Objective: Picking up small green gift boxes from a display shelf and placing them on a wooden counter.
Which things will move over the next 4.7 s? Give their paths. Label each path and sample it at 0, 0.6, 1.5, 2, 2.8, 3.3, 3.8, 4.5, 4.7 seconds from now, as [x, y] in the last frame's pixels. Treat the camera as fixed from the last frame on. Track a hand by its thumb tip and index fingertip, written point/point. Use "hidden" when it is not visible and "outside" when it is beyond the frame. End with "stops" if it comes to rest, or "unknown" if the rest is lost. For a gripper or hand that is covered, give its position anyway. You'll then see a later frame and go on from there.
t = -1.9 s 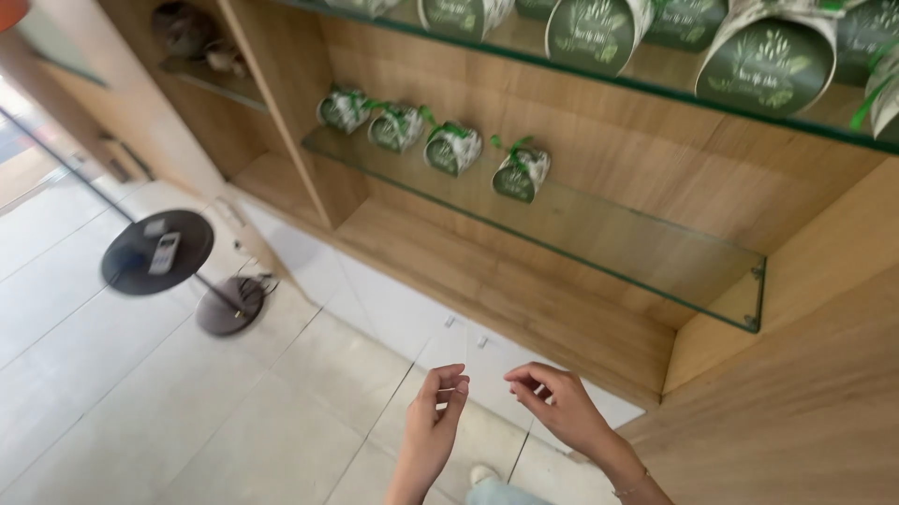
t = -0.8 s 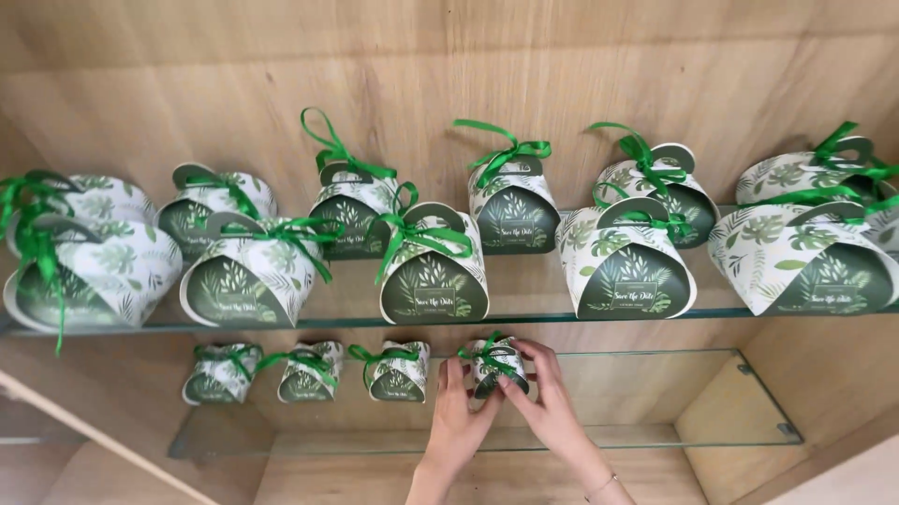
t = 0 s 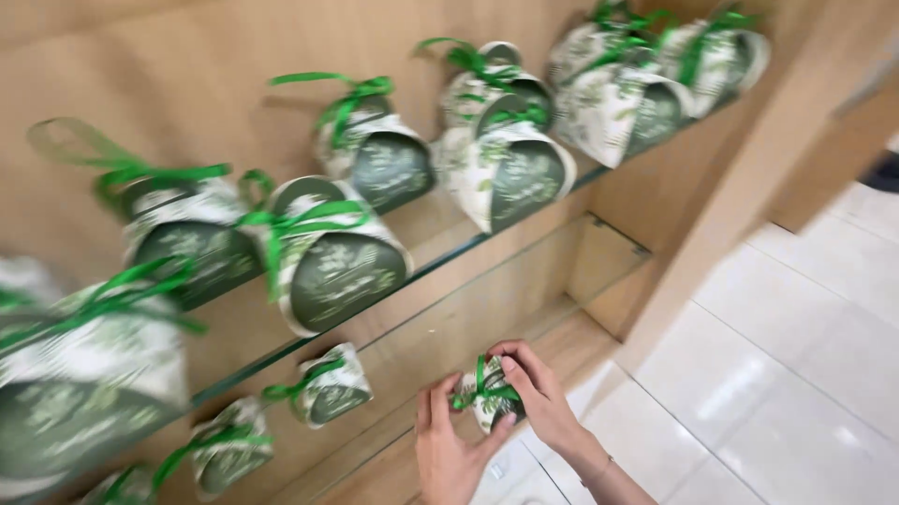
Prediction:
small green and white gift box with ribbon: [490, 391] outside outside outside outside outside outside outside outside
left hand: [509, 416]/[460, 374] outside outside outside outside outside outside outside outside
right hand: [506, 361]/[492, 358] outside outside outside outside outside outside outside outside

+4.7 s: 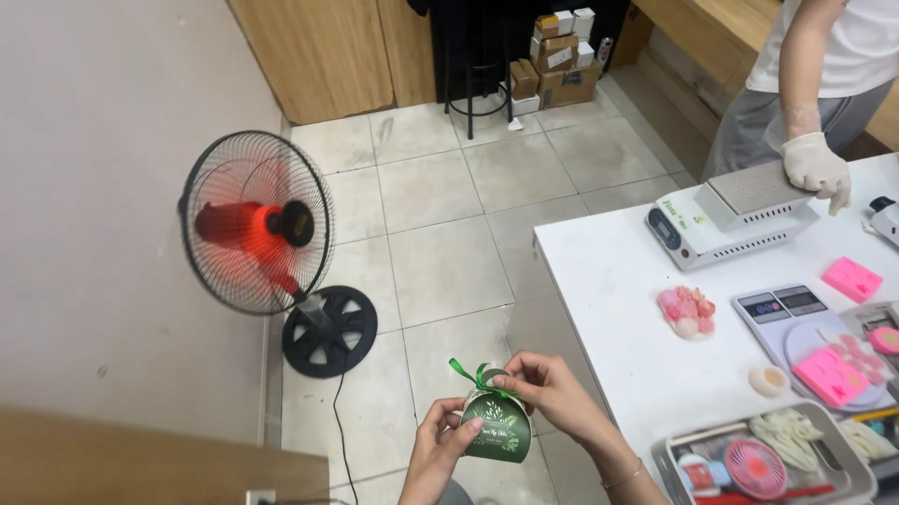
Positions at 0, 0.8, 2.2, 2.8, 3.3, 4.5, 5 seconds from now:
small green and white gift box with ribbon: [496, 421] [446, 189] outside outside outside outside outside
left hand: [476, 421]/[470, 406] [432, 185]/[436, 207] [567, 1]/[571, 21] outside outside outside outside
right hand: [498, 380]/[504, 389] [484, 170]/[474, 188] outside outside outside outside outside

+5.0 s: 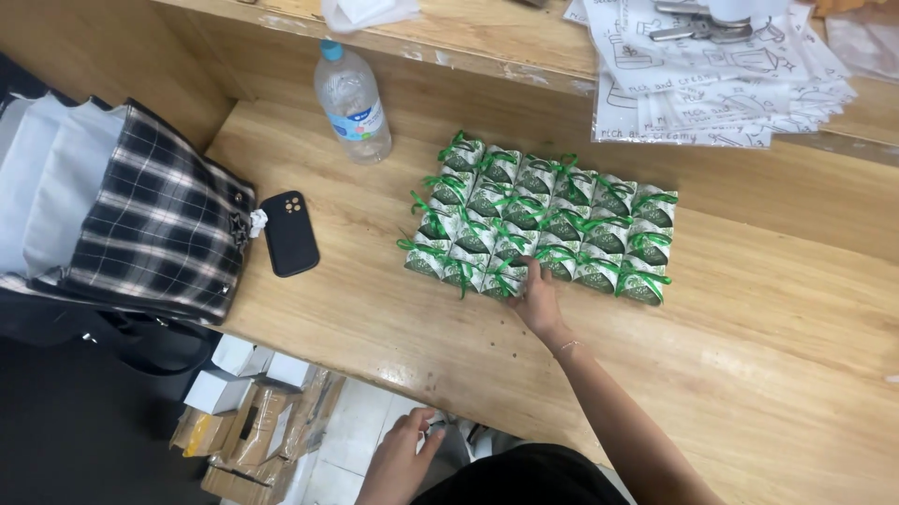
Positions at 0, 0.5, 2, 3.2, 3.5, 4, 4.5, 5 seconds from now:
small green and white gift box with ribbon: [506, 276] [477, 285] hidden hidden hidden hidden hidden hidden
left hand: [440, 432]/[428, 414] [411, 449]/[398, 436] outside unknown
right hand: [510, 300]/[523, 257] [468, 334]/[468, 309] outside unknown

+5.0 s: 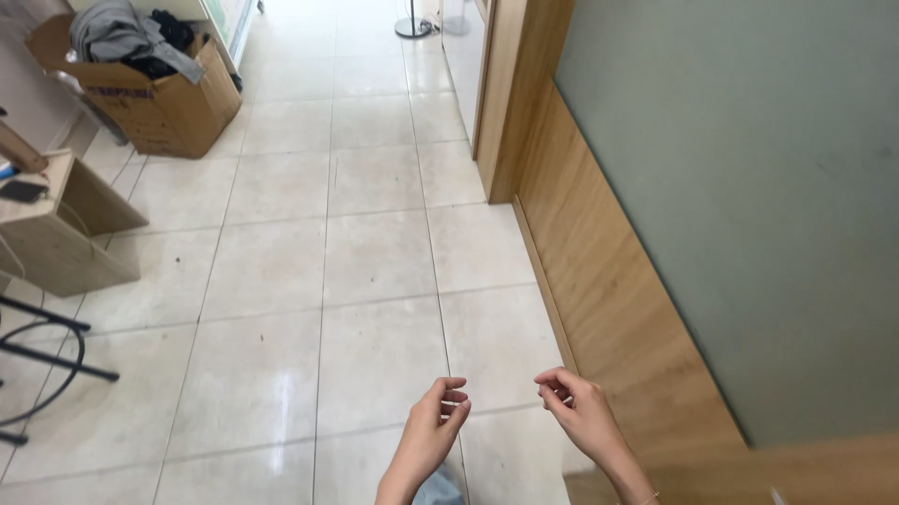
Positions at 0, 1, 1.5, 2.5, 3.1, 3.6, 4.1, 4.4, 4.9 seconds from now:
left hand: [467, 400]/[463, 384] [440, 98]/[439, 98] [429, 43]/[429, 46] outside outside outside outside outside outside
right hand: [542, 388]/[538, 383] [481, 78]/[480, 79] [471, 35]/[469, 36] outside outside outside outside outside outside

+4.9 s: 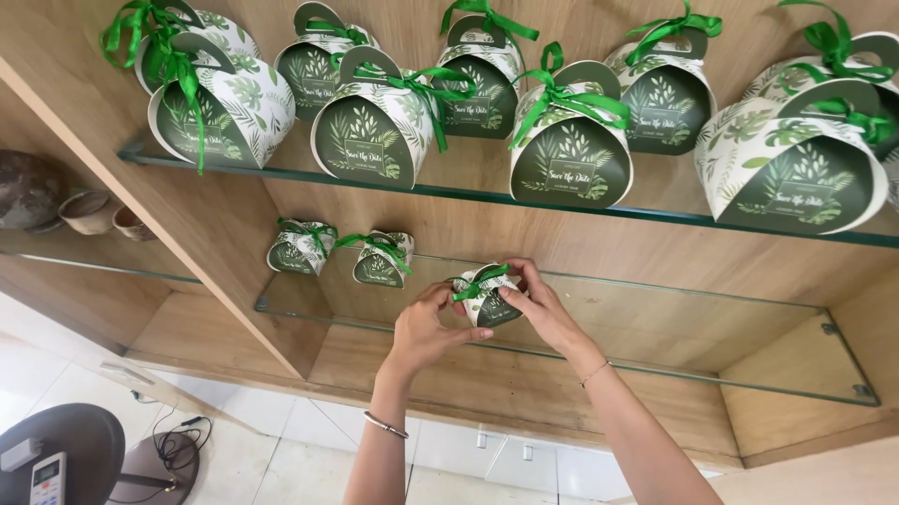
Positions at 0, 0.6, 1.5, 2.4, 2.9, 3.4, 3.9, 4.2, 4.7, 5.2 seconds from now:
small green and white gift box with ribbon: [490, 296] [507, 417] outside outside hidden hidden hidden hidden hidden hidden
left hand: [491, 336]/[455, 316] [510, 466]/[479, 424] outside outside unknown
right hand: [502, 289]/[502, 267] [517, 415]/[509, 366] outside outside unknown

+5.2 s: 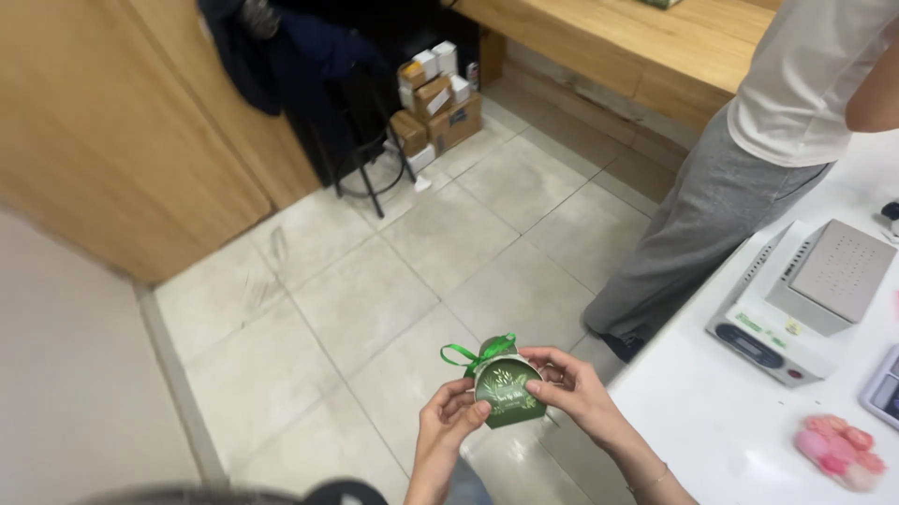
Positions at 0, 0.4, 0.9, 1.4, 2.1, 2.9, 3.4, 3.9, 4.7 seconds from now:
small green and white gift box with ribbon: [507, 386] [502, 281] [529, 200] [550, 126] [577, 42] [654, 17] [649, 46] [648, 24] [637, 29]
left hand: [485, 404]/[476, 382] [485, 297]/[484, 291] [518, 229]/[512, 227] [533, 161]/[537, 148] [562, 67]/[574, 56] [609, 58]/[607, 61] [607, 61]/[605, 66] [607, 54]/[604, 59] [553, 58]/[549, 59]
right hand: [529, 384]/[517, 354] [523, 291]/[524, 274] [539, 202]/[539, 195] [557, 127]/[558, 127] [583, 56]/[584, 57] [654, 32]/[656, 31] [645, 60]/[648, 57] [642, 42]/[653, 33] [573, 57]/[573, 53]

